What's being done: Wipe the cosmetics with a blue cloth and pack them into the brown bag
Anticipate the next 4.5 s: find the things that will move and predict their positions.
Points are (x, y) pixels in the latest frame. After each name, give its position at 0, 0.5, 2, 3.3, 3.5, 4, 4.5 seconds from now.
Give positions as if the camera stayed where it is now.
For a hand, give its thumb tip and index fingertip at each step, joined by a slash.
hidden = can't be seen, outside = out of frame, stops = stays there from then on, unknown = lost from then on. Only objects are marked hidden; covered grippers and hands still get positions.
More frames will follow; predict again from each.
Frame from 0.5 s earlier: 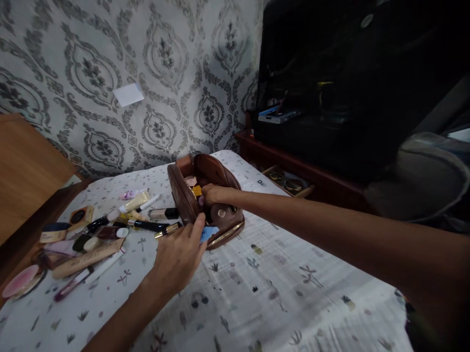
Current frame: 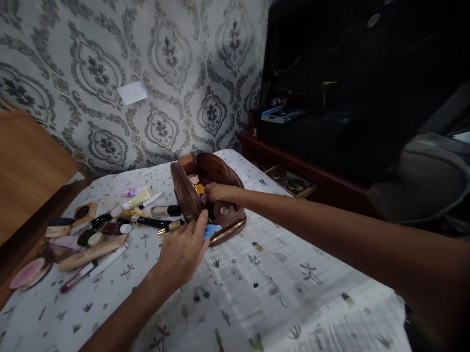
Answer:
blue cloth: (211, 231) (211, 231) (161, 216) (113, 227) (108, 229) (108, 228) (104, 229)
left hand: (200, 234)/(205, 212) (202, 234)/(205, 212) (155, 218)/(163, 210) (128, 209)/(120, 210) (123, 210)/(118, 212) (123, 211)/(118, 212) (118, 213)/(119, 205)

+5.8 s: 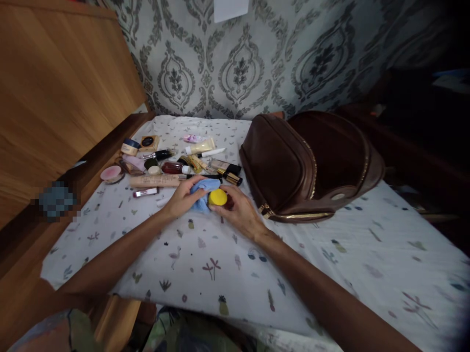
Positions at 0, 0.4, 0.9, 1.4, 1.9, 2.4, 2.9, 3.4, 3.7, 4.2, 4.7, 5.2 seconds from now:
blue cloth: (203, 193) (214, 195) (200, 200) (206, 197) (205, 196) (213, 190) (214, 191) (211, 193) (208, 195) (200, 194) (200, 201) (205, 200)
small pale bottle with yellow cap: (218, 198) (225, 197) (218, 192) (224, 190) (219, 193) (228, 187) (232, 187) (229, 184) (228, 184) (221, 187) (218, 193) (224, 190)
left hand: (211, 188)/(212, 183) (209, 195)/(220, 189) (210, 184)/(205, 196) (209, 192)/(219, 186) (205, 190)/(217, 183) (207, 198)/(223, 198) (204, 196)/(218, 199) (203, 195)/(215, 194) (206, 193)/(214, 190) (207, 186)/(207, 183) (211, 184)/(215, 199) (217, 191)/(215, 200)
right hand: (210, 204)/(213, 189) (212, 202)/(217, 190) (217, 196)/(219, 187) (216, 196)/(220, 190) (219, 195)/(220, 186) (231, 181)/(227, 190) (234, 178)/(227, 189) (235, 178)/(226, 187) (233, 181)/(225, 184) (223, 194)/(223, 179) (217, 203)/(219, 183) (215, 200)/(222, 184)

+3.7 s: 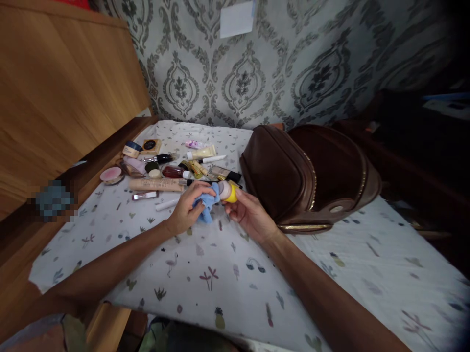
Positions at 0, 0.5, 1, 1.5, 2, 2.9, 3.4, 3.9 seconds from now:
blue cloth: (208, 201) (200, 200) (200, 208) (205, 207) (209, 201) (211, 203) (195, 205) (200, 203)
small pale bottle with yellow cap: (228, 192) (221, 195) (218, 200) (225, 197) (222, 205) (215, 204) (211, 204) (217, 199)
left hand: (206, 199)/(214, 197) (207, 192)/(207, 189) (212, 191)/(214, 206) (218, 198)/(214, 207) (222, 210)/(219, 194) (219, 208)/(222, 194) (211, 192)/(211, 200) (216, 204)/(216, 189)
right hand: (234, 189)/(225, 192) (223, 201)/(224, 186) (217, 210)/(220, 190) (215, 207)/(222, 192) (215, 211)/(217, 199) (217, 211)/(216, 198) (210, 210)/(212, 197) (217, 202)/(216, 199)

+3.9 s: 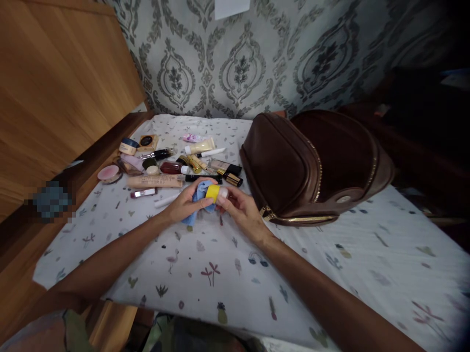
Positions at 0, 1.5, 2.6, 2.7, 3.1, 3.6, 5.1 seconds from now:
blue cloth: (198, 198) (208, 196) (207, 198) (207, 197) (205, 200) (241, 218) (312, 207)
small pale bottle with yellow cap: (217, 194) (227, 187) (223, 195) (224, 194) (224, 193) (272, 211) outside
left hand: (215, 199)/(215, 184) (207, 200)/(224, 190) (219, 207)/(216, 181) (219, 208)/(217, 182) (217, 202)/(216, 181) (264, 215)/(254, 194) (311, 212)/(333, 201)
right hand: (216, 197)/(215, 194) (231, 185)/(227, 190) (215, 199)/(223, 189) (217, 197)/(223, 190) (224, 195)/(223, 191) (277, 227)/(286, 198) outside

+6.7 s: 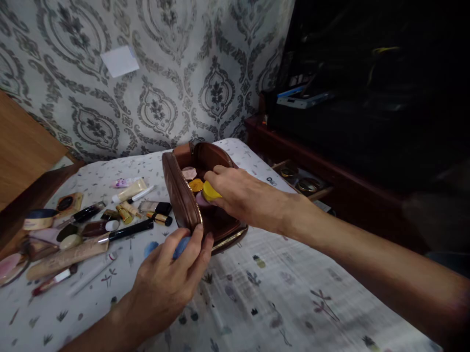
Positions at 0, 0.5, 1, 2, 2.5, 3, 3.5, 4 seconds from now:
small pale bottle with yellow cap: (211, 192) hidden hidden (195, 198) (195, 198) hidden hidden hidden
right hand: (208, 197)/(207, 192) (186, 197)/(181, 194) (187, 199)/(184, 194) (202, 201)/(201, 196) (203, 200)/(201, 195) (188, 192)/(187, 188) (194, 192)/(186, 185) (191, 197)/(184, 191)

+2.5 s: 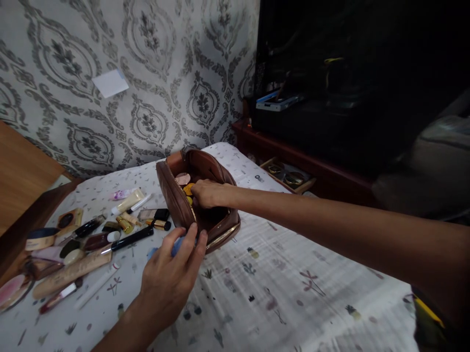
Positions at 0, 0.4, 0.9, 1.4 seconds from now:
right hand: (197, 203)/(195, 198) (183, 197)/(182, 193) (189, 196)/(181, 190) (186, 200)/(180, 196)

